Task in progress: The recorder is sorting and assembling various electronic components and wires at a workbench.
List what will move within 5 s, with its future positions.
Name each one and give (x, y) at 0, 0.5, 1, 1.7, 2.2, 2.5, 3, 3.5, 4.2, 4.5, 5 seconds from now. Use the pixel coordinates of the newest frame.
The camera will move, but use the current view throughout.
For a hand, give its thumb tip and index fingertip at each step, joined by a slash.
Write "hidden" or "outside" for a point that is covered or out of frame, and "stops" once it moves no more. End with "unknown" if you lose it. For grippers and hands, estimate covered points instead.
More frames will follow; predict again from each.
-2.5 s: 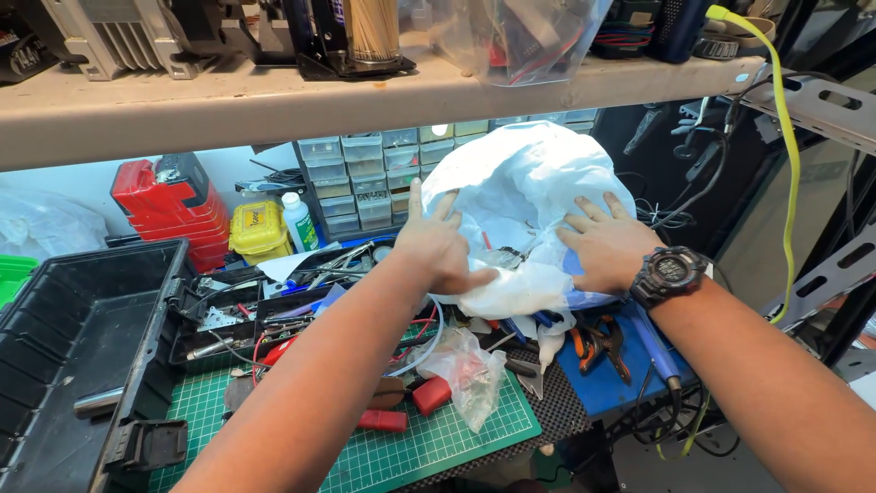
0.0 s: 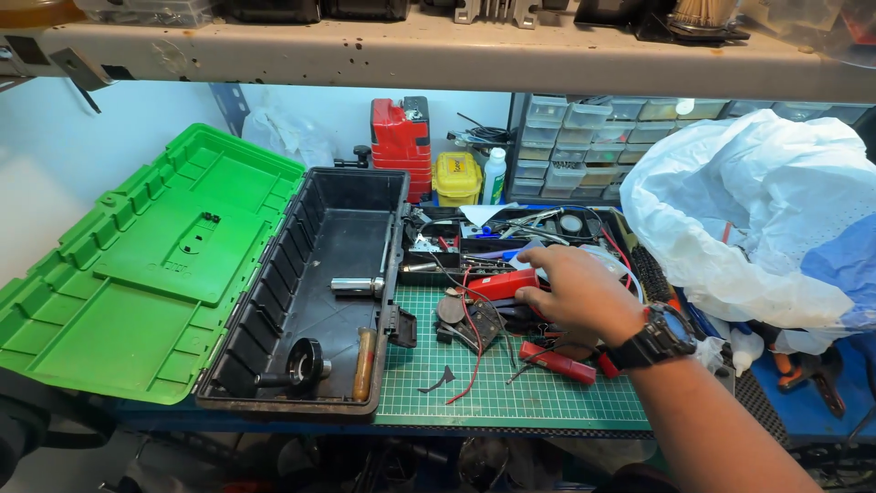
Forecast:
red rectangular plastic case: (502, 285) (524, 291) (514, 318) (494, 315) (479, 304) (344, 207) hidden hidden (319, 220) stops
slim red plastic case: (557, 363) (557, 363) (557, 363) (557, 363) (557, 363) (557, 363) (557, 363) (557, 363) (561, 364) (589, 377) (437, 257)
right hand: (519, 292)/(521, 258) (551, 304)/(547, 275) (543, 332)/(532, 293) (481, 371)/(523, 253) (483, 397)/(534, 253) (512, 423)/(551, 330) (527, 404)/(560, 357) (568, 377)/(575, 351) (571, 384)/(581, 352) (593, 393)/(596, 363) (450, 264)/(450, 241)

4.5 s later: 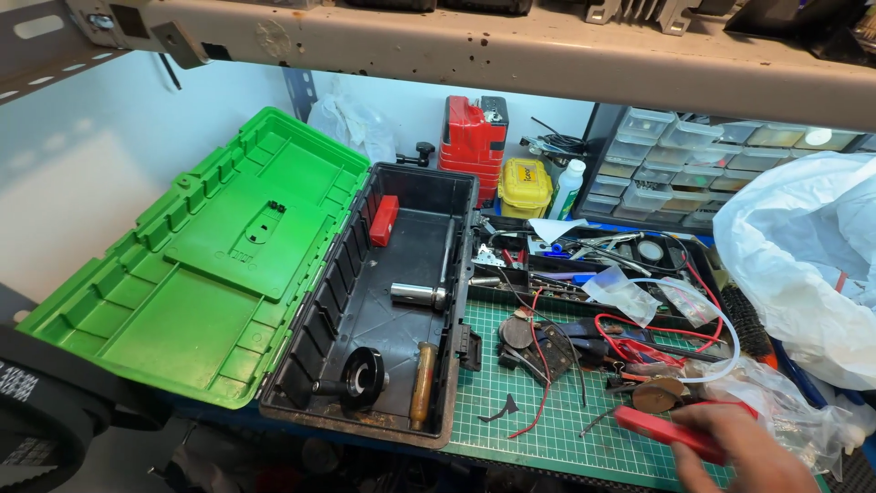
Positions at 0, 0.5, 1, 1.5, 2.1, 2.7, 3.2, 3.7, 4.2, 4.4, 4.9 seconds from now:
slim red plastic case: (667, 431) (539, 300) (501, 288) (424, 211) hidden hidden (406, 236) stops
red rectangular plastic case: (735, 408) (735, 408) (735, 408) (735, 408) (735, 408) (740, 436) (739, 445) outside (537, 339) (489, 326) (452, 322)
right hand: (674, 452)/(679, 418) (552, 299)/(552, 270) (531, 275)/(525, 243) (605, 372)/(613, 317) (726, 445)/(751, 424) (705, 465)/(749, 436) (705, 457)/(754, 427) outside/(695, 469) (520, 426)/(588, 310) (475, 409)/(539, 275) (441, 383)/(467, 261)

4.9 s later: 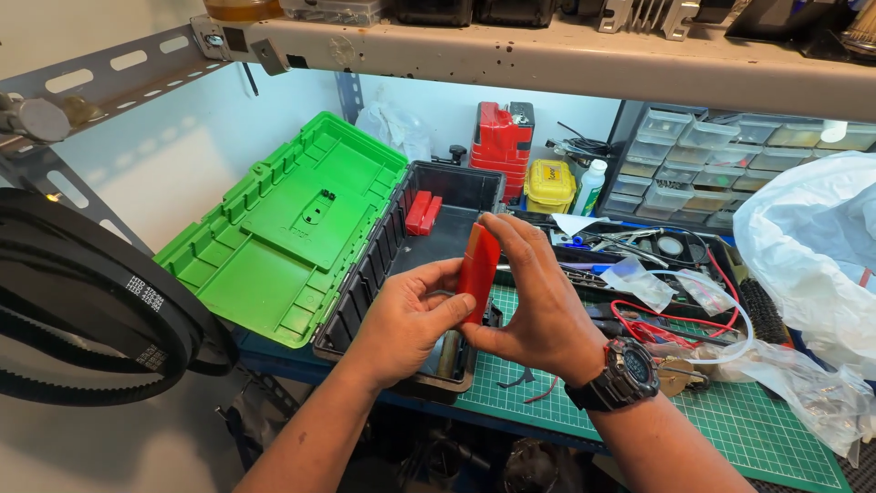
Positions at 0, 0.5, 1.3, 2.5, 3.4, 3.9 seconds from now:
red rectangular plastic case: (478, 274) (455, 241) (456, 186) (397, 212) (421, 206) (442, 199)
left hand: (471, 298)/(477, 261) (454, 255)/(455, 238) (451, 205)/(437, 203) (403, 239)/(380, 241) (421, 231)/(401, 223) (432, 213)/(423, 211)
right hand: (467, 324)/(490, 216) (467, 329)/(514, 209) (575, 393)/(620, 345) (422, 240)/(432, 193) (451, 244)/(465, 213) (545, 296)/(555, 252)

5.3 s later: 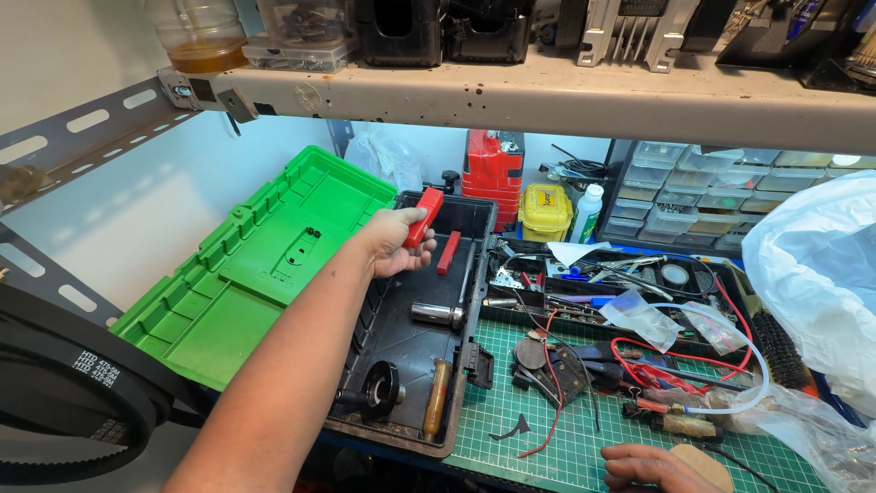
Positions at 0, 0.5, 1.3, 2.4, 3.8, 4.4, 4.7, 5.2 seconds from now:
red rectangular plastic case: (423, 218) (425, 218) (442, 228) (425, 248) stops
left hand: (424, 210)/(427, 225) (423, 211)/(428, 223) (438, 234)/(425, 226) (393, 236)/(395, 234) (400, 281)/(421, 224) (396, 283)/(418, 230) (396, 282)/(413, 232) (398, 276)/(412, 234)
right hand: outside/(617, 464) outside/(620, 461) outside/(622, 458) (634, 491)/(629, 464) (636, 489)/(629, 461) (635, 481)/(631, 459) (642, 484)/(637, 458) (653, 482)/(642, 458)

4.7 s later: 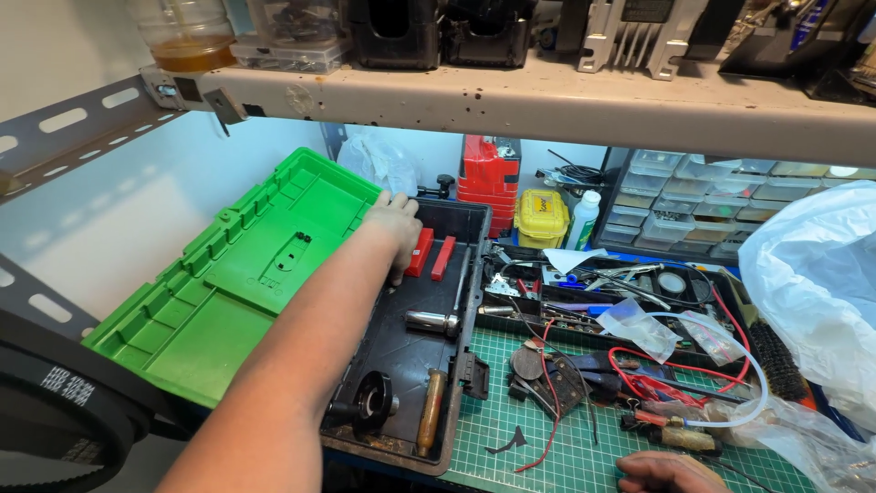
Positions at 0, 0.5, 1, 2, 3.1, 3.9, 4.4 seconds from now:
left hand: (392, 286)/(409, 236) (394, 280)/(408, 238) (399, 253)/(426, 226) (404, 256)/(400, 255) (417, 279)/(445, 263) (436, 269)/(429, 272) (432, 264)/(426, 265)
right hand: (637, 491)/(632, 464) (648, 489)/(637, 465) (648, 487)/(641, 460) (653, 483)/(637, 459) (654, 486)/(640, 459) outside/(640, 457) outside/(634, 453)

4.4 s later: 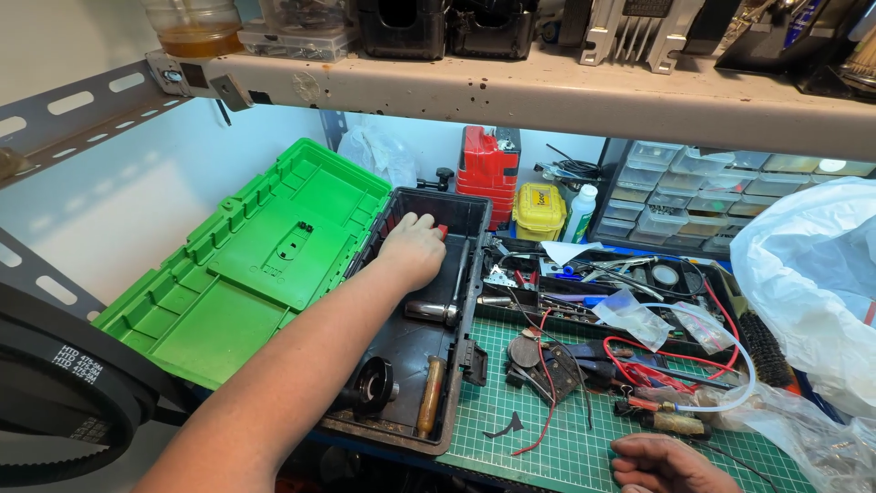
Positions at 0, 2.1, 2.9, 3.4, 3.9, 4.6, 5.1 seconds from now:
small clear plastic pouch: (632, 319) (614, 304) (680, 313) (631, 343) (613, 368) (660, 370) hidden
right hand: (632, 488)/(627, 442) (619, 304)/(605, 288) (660, 294)/(668, 290) (670, 342)/(660, 335) (684, 374)/(658, 384) (753, 404)/(741, 393) outside

